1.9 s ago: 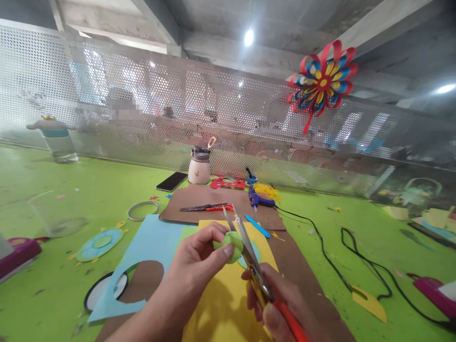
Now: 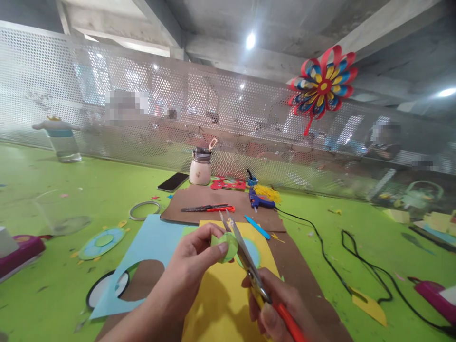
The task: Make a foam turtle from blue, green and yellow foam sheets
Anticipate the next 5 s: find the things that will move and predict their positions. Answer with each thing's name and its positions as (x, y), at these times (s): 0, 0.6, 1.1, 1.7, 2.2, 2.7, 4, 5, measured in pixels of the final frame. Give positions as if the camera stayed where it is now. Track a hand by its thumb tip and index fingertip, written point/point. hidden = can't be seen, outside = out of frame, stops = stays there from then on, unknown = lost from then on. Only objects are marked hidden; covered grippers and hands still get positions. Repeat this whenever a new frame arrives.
small green foam circle: (227, 247) (225, 247) (224, 245) (223, 245) (224, 247) (224, 247) (219, 242) (218, 242)
right hand: (263, 310)/(244, 296) (261, 309)/(245, 297) (262, 306)/(246, 298) (260, 308)/(245, 297) (263, 308)/(244, 298) (262, 306)/(244, 299) (259, 305)/(245, 303) (259, 305)/(246, 306)

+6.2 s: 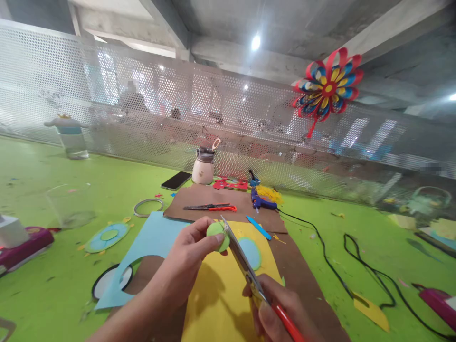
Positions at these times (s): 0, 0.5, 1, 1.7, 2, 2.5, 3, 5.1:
scissors with red and yellow handles: (260, 292) (259, 292) (259, 291) (263, 269) (261, 274) (276, 254) (278, 248) (256, 283)
small green foam circle: (218, 237) (218, 235) (217, 235) (223, 231) (228, 237) (253, 284) (250, 259) (232, 242)
left hand: (228, 234)/(225, 238) (229, 235)/(223, 240) (228, 233)/(225, 238) (230, 230)/(224, 241) (239, 240)/(231, 242) (264, 290)/(250, 297) (254, 257)/(247, 266) (235, 237)/(232, 247)
right hand: (259, 300)/(246, 305) (259, 298)/(246, 306) (258, 300)/(247, 305) (279, 273)/(251, 282) (274, 284)/(249, 285) (261, 275)/(258, 259) (265, 261)/(261, 251) (258, 287)/(236, 286)

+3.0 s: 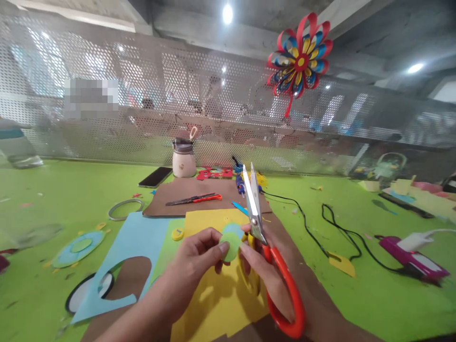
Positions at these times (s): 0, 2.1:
scissors with red and yellow handles: (256, 231) (238, 266)
small green foam circle: (230, 246) (208, 233)
left hand: (233, 243)/(228, 253) (210, 229)/(209, 238)
right hand: (244, 245)/(242, 236) (238, 271)/(222, 272)

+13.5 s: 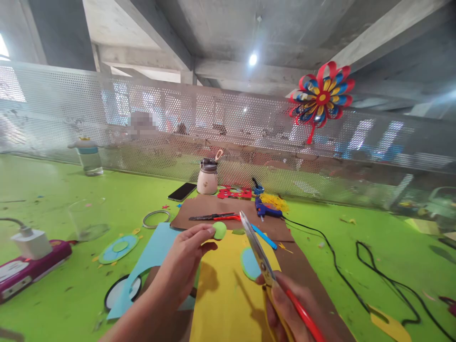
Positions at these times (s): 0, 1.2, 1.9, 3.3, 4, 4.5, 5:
small green foam circle: (219, 230) (231, 239) (265, 253) (238, 273) (239, 273) (242, 273) hidden
blue pen: (265, 237) (265, 237) (265, 237) (265, 237) (265, 237) (270, 230) (291, 245)
left hand: (218, 227)/(220, 233) (229, 239)/(233, 250) (246, 256)/(246, 265) (237, 271)/(242, 271) (235, 270)/(241, 273) (241, 273)/(244, 279) (243, 274)/(245, 283)

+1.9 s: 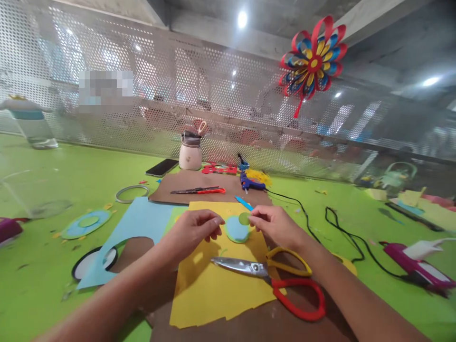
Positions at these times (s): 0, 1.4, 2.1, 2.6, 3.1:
small green foam circle: (244, 219) (218, 238) (219, 239) (222, 238) hidden
blue pen: (246, 204) (246, 204) (246, 204) (250, 201) (269, 208)
left hand: (225, 221)/(225, 230) (217, 236)/(222, 237) (215, 236)/(221, 239) (221, 238)/(223, 243) (222, 239)/(225, 246)
right hand: (248, 219)/(249, 225) (249, 221)/(251, 230) (256, 211)/(255, 220) (255, 205)/(256, 208) (286, 204)/(278, 202)

